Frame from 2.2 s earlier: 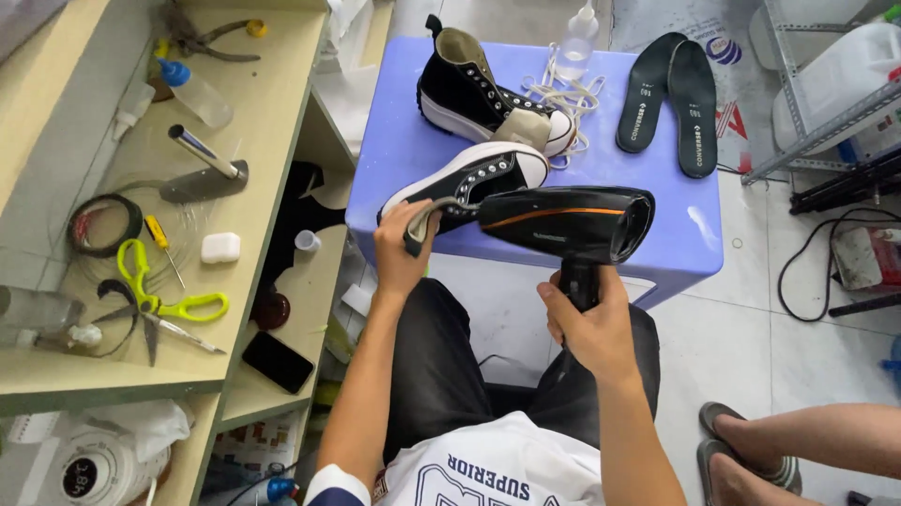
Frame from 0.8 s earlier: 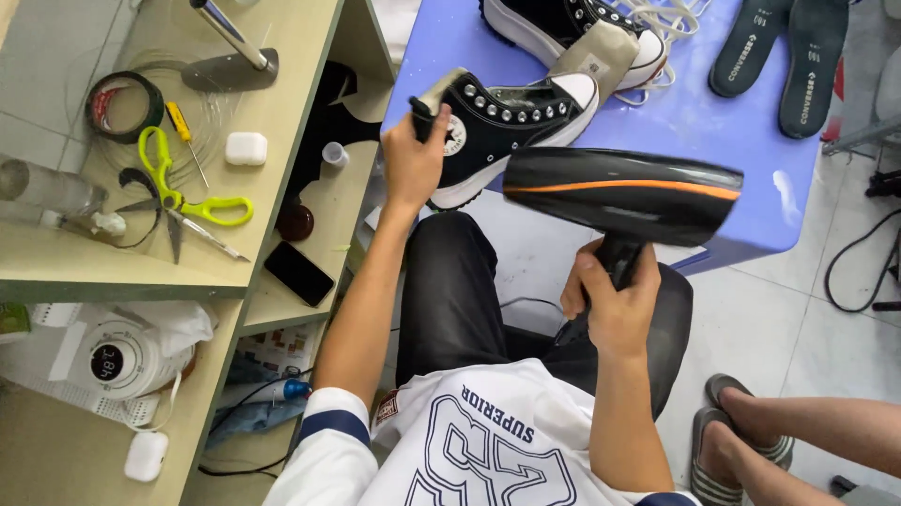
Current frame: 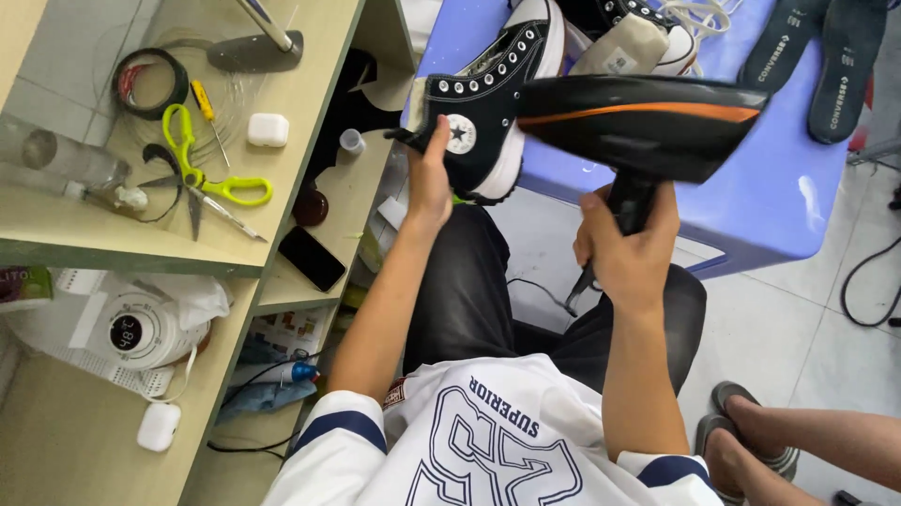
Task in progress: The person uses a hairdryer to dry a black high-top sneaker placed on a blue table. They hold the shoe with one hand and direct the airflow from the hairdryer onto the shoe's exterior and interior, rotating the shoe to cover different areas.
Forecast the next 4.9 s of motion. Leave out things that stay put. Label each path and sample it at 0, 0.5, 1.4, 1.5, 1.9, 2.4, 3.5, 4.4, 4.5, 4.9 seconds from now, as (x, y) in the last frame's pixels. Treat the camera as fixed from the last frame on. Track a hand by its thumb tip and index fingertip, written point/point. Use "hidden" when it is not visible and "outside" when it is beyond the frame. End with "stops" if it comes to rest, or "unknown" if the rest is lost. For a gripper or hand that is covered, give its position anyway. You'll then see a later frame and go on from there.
black hairdryer with orange stripe: (642, 131) (739, 189) (691, 156) (674, 158) (658, 158) (649, 148) (669, 164) (718, 169) (695, 165) (663, 184)
black high-top sneaker: (486, 105) (534, 111) (497, 119) (490, 127) (486, 127) (485, 124) (491, 131) (513, 133) (515, 135) (509, 129)
left hand: (442, 118)/(431, 106) (529, 208)/(510, 158) (520, 94)/(504, 110) (531, 90)/(502, 108) (542, 65)/(505, 69) (507, 70)/(483, 76) (532, 112)/(507, 123) (509, 96)/(548, 81) (528, 89)/(540, 74) (533, 79)/(525, 105)
right hand: (594, 200)/(614, 172) (666, 244)/(688, 250) (631, 213)/(657, 212) (628, 216)/(641, 202) (611, 215)/(627, 219) (608, 210)/(619, 187) (618, 217)/(636, 198) (652, 226)/(676, 222) (632, 222)/(658, 225) (602, 244)/(618, 251)

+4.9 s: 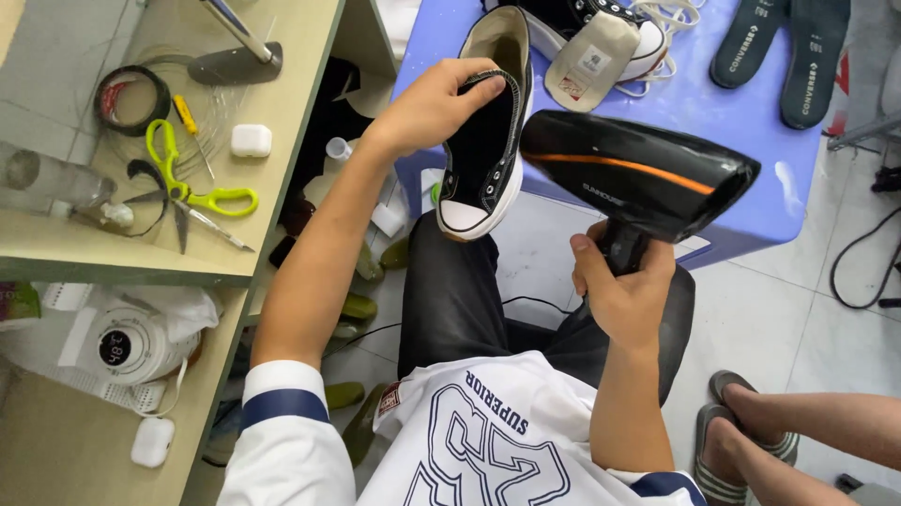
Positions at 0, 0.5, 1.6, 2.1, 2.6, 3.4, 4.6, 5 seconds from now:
black hairdryer with orange stripe: (636, 174) (620, 176) (608, 174) (610, 180) (625, 184) (574, 213) (541, 250) (548, 257)
left hand: (505, 79)/(499, 105) (470, 75)/(516, 89) (420, 96)/(489, 105) (481, 126)/(484, 115) (477, 102)/(485, 89) (410, 82)/(487, 80) (407, 79)/(477, 92) (469, 81)/(491, 85)
right hand: (582, 236)/(597, 243) (568, 235)/(585, 245) (564, 229)/(581, 238) (570, 249)/(596, 205) (570, 235)/(581, 252) (616, 237)/(558, 225) (563, 286)/(585, 266) (553, 301)/(576, 278)

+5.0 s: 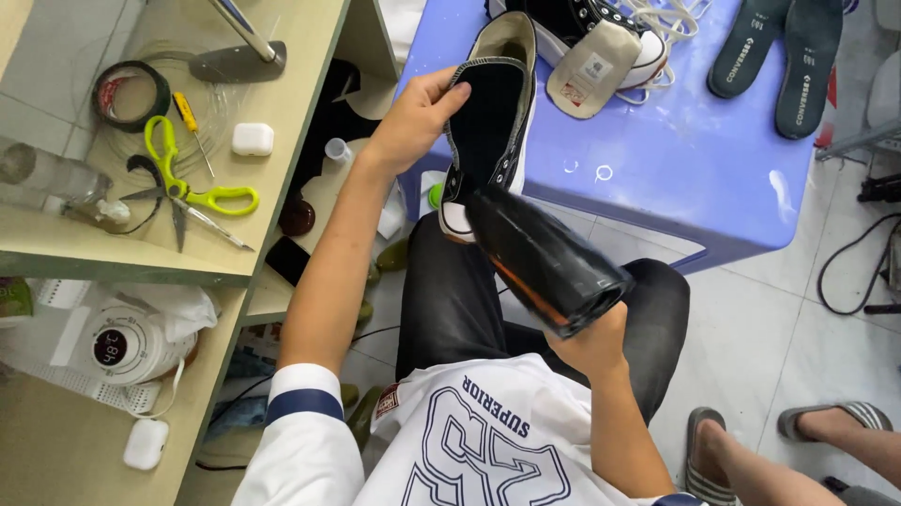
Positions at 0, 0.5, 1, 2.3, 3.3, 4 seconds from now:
black hairdryer with orange stripe: (546, 260) (734, 235) (672, 173) (697, 154) (557, 188) (588, 148)
black high-top sneaker: (489, 124) (491, 126) (493, 130) (500, 144) (477, 126) (473, 133)
left hand: (472, 85)/(493, 89) (502, 120)/(488, 151) (533, 111)/(517, 78) (513, 63)/(472, 53) (434, 83)/(484, 67) (421, 89)/(432, 61)
right hand: (551, 303)/(574, 280) (653, 270)/(669, 286) (623, 221)/(639, 210) (635, 226)/(656, 237) (529, 229)/(537, 222) (540, 197)/(560, 198)

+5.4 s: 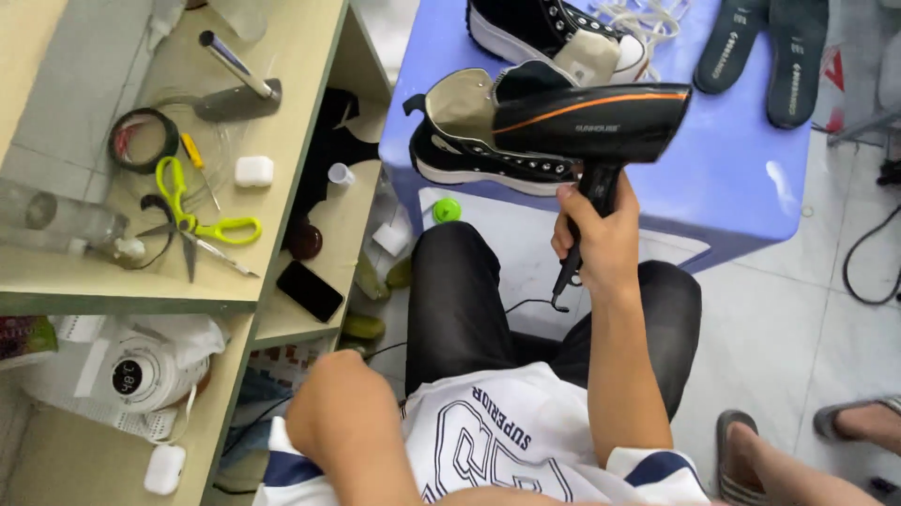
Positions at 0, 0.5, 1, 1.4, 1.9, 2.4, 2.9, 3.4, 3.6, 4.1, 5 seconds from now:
black hairdryer with orange stripe: (594, 126) (588, 119) (606, 105) (594, 87) (569, 100) (581, 83) (581, 85) (565, 86) (565, 84) (573, 89) (633, 110)
black high-top sneaker: (486, 141) (486, 141) (486, 141) (486, 141) (480, 137) (493, 125) (475, 122) (478, 131) (484, 133) (480, 144) (496, 136)
right hand: (562, 184)/(574, 171) (556, 180)/(567, 172) (569, 172)/(581, 159) (567, 156)/(578, 142) (553, 167)/(565, 158) (558, 157)/(573, 141) (555, 154)/(570, 140) (542, 157)/(561, 144) (543, 157)/(561, 135) (549, 157)/(567, 148) (598, 173)/(610, 166)

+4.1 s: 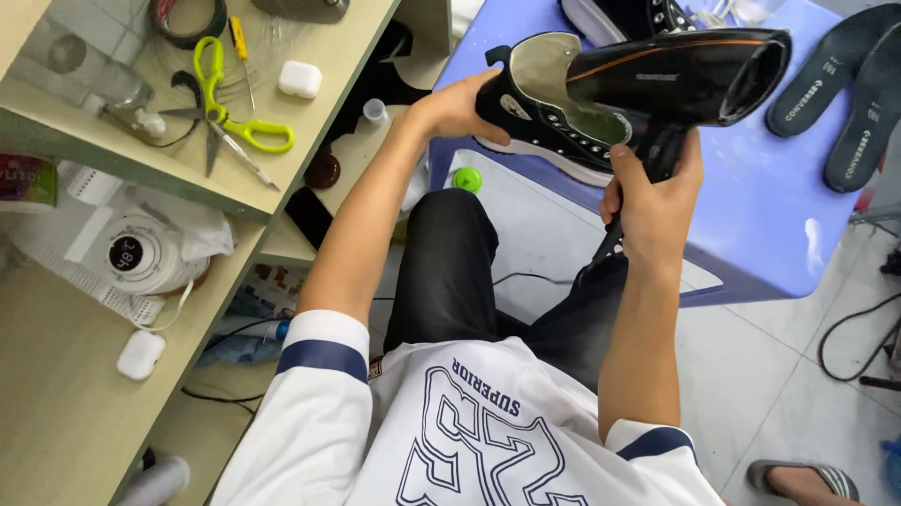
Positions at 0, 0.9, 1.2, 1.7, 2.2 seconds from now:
black hairdryer with orange stripe: (673, 80) (726, 121) (765, 139) (711, 146) (721, 160)
black high-top sneaker: (556, 112) (575, 109) (574, 102) (570, 106) (592, 93)
left hand: (507, 141)/(517, 77) (508, 138)/(493, 65) (509, 137)/(509, 74) (531, 107)/(501, 88) (526, 50)/(498, 91)
right hand: (622, 146)/(643, 142) (665, 177)/(679, 173) (701, 196)/(705, 193) (645, 201)/(657, 199) (641, 203)/(653, 201)

